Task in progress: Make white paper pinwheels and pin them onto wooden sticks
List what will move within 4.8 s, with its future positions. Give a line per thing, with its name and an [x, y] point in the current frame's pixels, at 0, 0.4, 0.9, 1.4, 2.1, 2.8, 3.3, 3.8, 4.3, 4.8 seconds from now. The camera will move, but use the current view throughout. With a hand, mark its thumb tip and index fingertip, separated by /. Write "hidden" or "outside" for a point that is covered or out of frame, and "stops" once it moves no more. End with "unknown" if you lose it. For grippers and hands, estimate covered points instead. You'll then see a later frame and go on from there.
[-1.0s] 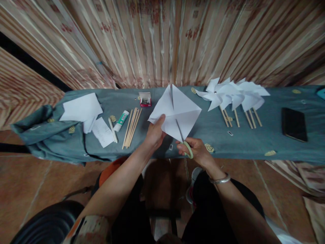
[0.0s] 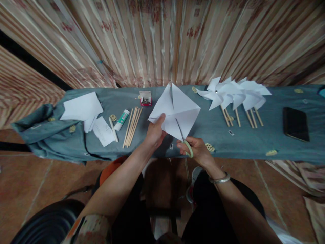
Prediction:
white paper square with diagonal cuts: [174, 113] [175, 114] [174, 113] [162, 106] [182, 134] [184, 114] [169, 106] [156, 102] [161, 103] [162, 104]
green-handled scissors: [184, 140] [184, 140] [183, 140] [197, 139] [208, 132] [205, 119] [189, 124] [178, 141] stops
left hand: [165, 114]/[166, 112] [165, 115]/[167, 112] [164, 115]/[166, 111] [153, 107]/[151, 101] [177, 129]/[175, 126] [188, 122]/[186, 115] [168, 113]/[164, 104] [159, 107]/[148, 96] [164, 108]/[154, 98] [164, 110]/[155, 99]
right hand: [176, 146]/[177, 146] [176, 145]/[177, 147] [175, 147]/[177, 148] [192, 141]/[189, 143] [195, 136]/[194, 129] [193, 119]/[195, 115] [180, 123]/[179, 125] [171, 145]/[169, 147] [170, 142]/[170, 147] [171, 141]/[170, 146]

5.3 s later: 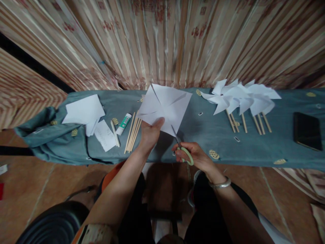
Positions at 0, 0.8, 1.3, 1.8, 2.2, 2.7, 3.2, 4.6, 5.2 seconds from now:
white paper square with diagonal cuts: [165, 109] [167, 112] [170, 113] [172, 113] [173, 115] [174, 116] [175, 116] [164, 114] [179, 130]
green-handled scissors: [181, 147] [182, 146] [182, 145] [183, 145] [182, 144] [183, 144] [183, 144] [187, 147] [213, 134]
left hand: [167, 116]/[157, 104] [168, 119]/[161, 108] [168, 122]/[163, 112] [169, 123]/[164, 115] [170, 124]/[168, 120] [171, 125]/[169, 121] [172, 126]/[169, 121] [167, 120]/[163, 113] [178, 137]/[173, 126]
right hand: [174, 152]/[173, 154] [174, 151]/[174, 152] [173, 152]/[175, 150] [173, 152]/[174, 149] [173, 150]/[175, 149] [173, 150]/[176, 150] [174, 149]/[179, 152] [179, 155]/[183, 153] [214, 139]/[219, 134]

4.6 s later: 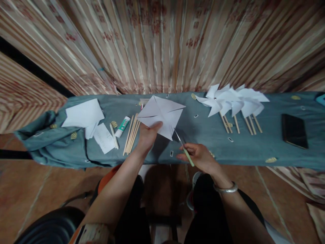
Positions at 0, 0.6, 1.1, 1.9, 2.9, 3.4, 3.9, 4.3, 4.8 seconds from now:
white paper square with diagonal cuts: [161, 117] [176, 131] stops
green-handled scissors: [184, 148] [208, 135] [204, 136] [206, 135] stops
left hand: [164, 121]/[160, 115] [175, 138]/[170, 128] [177, 151]/[178, 139] [153, 141]/[156, 131] [144, 129]/[148, 125] [169, 155]/[173, 149] [167, 161]/[171, 153] [168, 161]/[171, 155] [169, 162]/[171, 156]
right hand: [176, 156]/[179, 153] [209, 140]/[214, 135] [204, 139]/[208, 136] [206, 139]/[209, 138] [192, 134]/[193, 136] [176, 129]/[174, 126] [148, 106]/[149, 109] [145, 107]/[147, 108] [145, 106]/[146, 107]

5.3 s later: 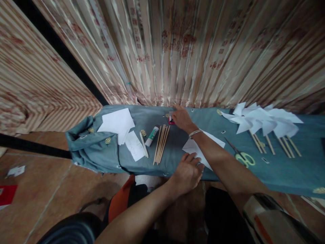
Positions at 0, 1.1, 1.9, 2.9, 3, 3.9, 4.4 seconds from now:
green and white glue stick: [152, 136] [152, 136] [152, 136] [152, 136] [152, 136] [205, 148] [206, 146]
small metal thumbtack: hidden [200, 147] [196, 145] [174, 131] stops
left hand: [201, 174]/[203, 169] [207, 151]/[202, 148] [198, 145]/[195, 143] [161, 131]/[158, 123] [157, 135]/[152, 126] [215, 151]/[210, 149] [211, 145]/[212, 149]
right hand: [173, 116]/[171, 118] [201, 147]/[199, 151] [199, 150]/[195, 146] [207, 147]/[203, 143] [212, 145]/[208, 142] [216, 148]/[206, 147] [215, 144]/[209, 144]

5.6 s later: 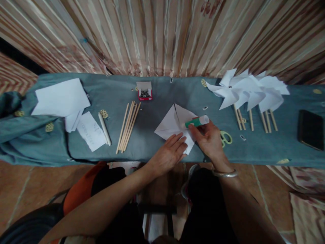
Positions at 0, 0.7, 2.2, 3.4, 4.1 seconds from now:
green and white glue stick: [196, 122] [190, 119] [184, 124] [187, 121] [186, 120]
right hand: [189, 126]/[191, 122] [185, 123]/[189, 123] [180, 128]/[184, 127] [184, 126]/[187, 124] [182, 124]/[185, 123]

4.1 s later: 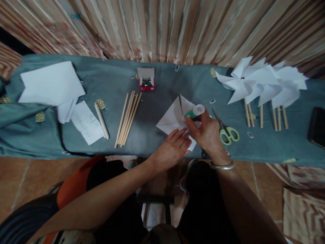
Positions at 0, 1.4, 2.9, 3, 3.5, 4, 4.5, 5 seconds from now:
green and white glue stick: [193, 113] [218, 109] [191, 121] [190, 123] [156, 100] [110, 99] [113, 100] [113, 100]
left hand: [190, 151]/[190, 142] [189, 151]/[191, 143] [180, 130]/[178, 121] [179, 130]/[178, 123] [152, 109]/[148, 102] [110, 102]/[103, 99] [177, 145]/[181, 139] [178, 141]/[180, 139]
right hand: [187, 119]/[190, 117] [214, 108]/[213, 113] [194, 121]/[194, 122] [190, 123]/[187, 124] [188, 122]/[185, 120] [199, 120]/[194, 118] [214, 118]/[207, 118] [208, 126]/[204, 125]

